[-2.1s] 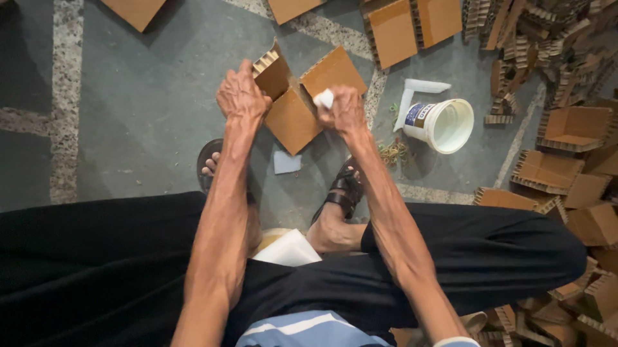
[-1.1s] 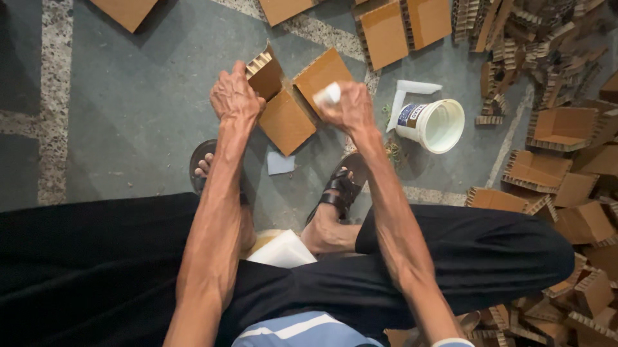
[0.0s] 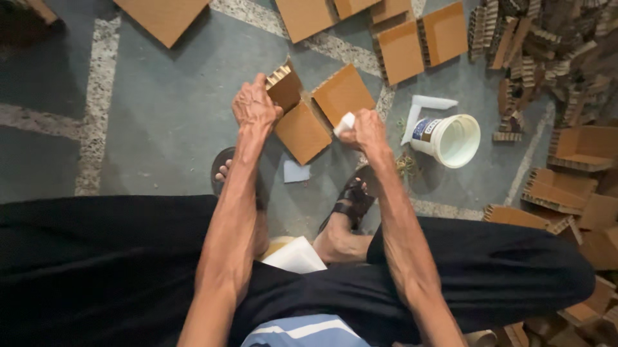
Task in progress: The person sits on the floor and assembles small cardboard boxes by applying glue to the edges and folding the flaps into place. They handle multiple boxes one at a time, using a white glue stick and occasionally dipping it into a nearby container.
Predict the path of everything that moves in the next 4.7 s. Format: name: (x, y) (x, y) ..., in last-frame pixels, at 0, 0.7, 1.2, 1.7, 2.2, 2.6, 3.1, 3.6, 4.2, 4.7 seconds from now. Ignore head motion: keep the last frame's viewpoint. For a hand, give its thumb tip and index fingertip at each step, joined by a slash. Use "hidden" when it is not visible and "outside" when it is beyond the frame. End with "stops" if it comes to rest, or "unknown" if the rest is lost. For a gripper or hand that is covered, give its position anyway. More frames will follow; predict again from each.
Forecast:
white foam glue applicator: (345, 123) (399, 114) (372, 109) (374, 115) (476, 106) (462, 140) (485, 139) (463, 136) (453, 134) (357, 105)
three-panel honeycomb cardboard piece: (307, 106) (229, 52) (131, 69) stops
three-panel honeycomb cardboard piece: (164, 17) (164, 17) (164, 17) outside outside (332, 94) (347, 95) (311, 88) (310, 104) (321, 89)
left hand: (274, 105)/(264, 85) (182, 79)/(170, 57) (141, 67)/(65, 36) (199, 6)/outside (321, 64)/outside (338, 151)/(326, 83) (343, 133)/(285, 62) (318, 122)/(266, 81) (290, 120)/(260, 115) (291, 101)/(292, 107)
right hand: (343, 129)/(350, 122) (392, 121)/(396, 123) (367, 116)/(370, 118) (368, 118)/(373, 119) (461, 106)/(466, 108) (457, 141)/(466, 143) (478, 137)/(480, 140) (459, 136)/(466, 142) (464, 132)/(454, 132) (356, 111)/(362, 107)

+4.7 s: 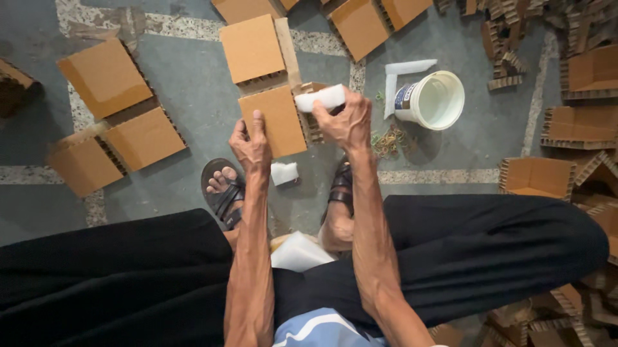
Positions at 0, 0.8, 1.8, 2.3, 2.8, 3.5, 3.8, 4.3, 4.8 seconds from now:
white foam glue applicator: (321, 98) (329, 105) (335, 119) (345, 124) (451, 102) (437, 114) (333, 95) (304, 60) (315, 96)
three-panel honeycomb cardboard piece: (275, 94) (273, 83) (275, 82) (280, 78) (280, 113) (284, 106) (281, 105) (273, 106) (273, 105)
left hand: (255, 113)/(261, 117) (247, 108)/(263, 114) (246, 107)/(264, 107) (243, 109)/(262, 107) (251, 136)/(237, 137) (242, 101)/(235, 103) (250, 102)/(249, 96) (259, 108)/(250, 91) (255, 108)/(248, 92)
right hand: (320, 105)/(327, 98) (329, 105)/(333, 99) (335, 118)/(341, 114) (350, 125)/(352, 121) (445, 104)/(456, 101) (440, 107)/(434, 114) (332, 97)/(336, 92) (298, 61)/(305, 57) (313, 92)/(315, 85)

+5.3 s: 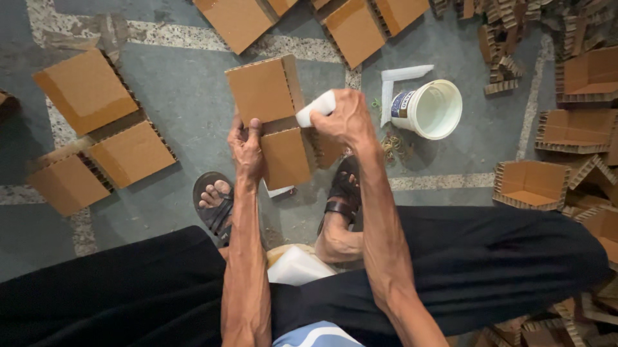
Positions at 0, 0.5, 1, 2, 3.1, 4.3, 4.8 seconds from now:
white foam glue applicator: (316, 109) (320, 108) (314, 102) (326, 127) (450, 112) (359, 72) (364, 79)
three-panel honeycomb cardboard piece: (280, 123) (282, 124) (275, 115) (268, 114) (291, 97) (297, 83) (294, 80)
left hand: (256, 118)/(245, 97) (259, 117)/(249, 96) (253, 115)/(251, 99) (239, 113)/(240, 97) (257, 113)/(264, 97) (286, 115)/(284, 97) (277, 111)/(279, 94)
right hand: (315, 104)/(318, 97) (317, 102)/(321, 96) (317, 109)/(322, 97) (329, 126)/(331, 109) (456, 100)/(452, 107) (350, 81)/(357, 79) (352, 91)/(358, 81)

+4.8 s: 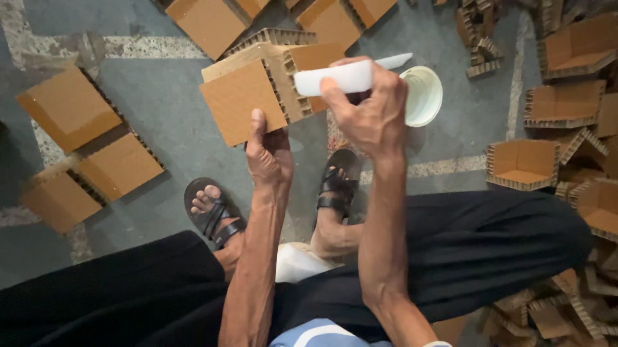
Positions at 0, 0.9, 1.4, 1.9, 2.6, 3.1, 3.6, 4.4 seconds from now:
white foam glue applicator: (333, 78) (426, 97) (413, 110) (294, 117) (308, 136) (284, 89) (282, 89) (286, 106)
three-panel honeycomb cardboard piece: (270, 85) (289, 111) (289, 103) (283, 103) (286, 104) (285, 116) (284, 116) (250, 99)
left hand: (256, 116)/(257, 99) (264, 148)/(238, 150) (273, 149)/(262, 151) (275, 147)/(262, 151) (278, 147)/(261, 154) (274, 157)/(258, 160) (273, 156)/(259, 158) (247, 127)/(247, 113)
right hand: (322, 90)/(329, 81) (421, 97)/(432, 96) (412, 103)/(414, 108) (288, 116)/(294, 110) (305, 133)/(312, 126) (278, 87)/(282, 84) (277, 93)/(283, 93) (278, 108)/(284, 102)

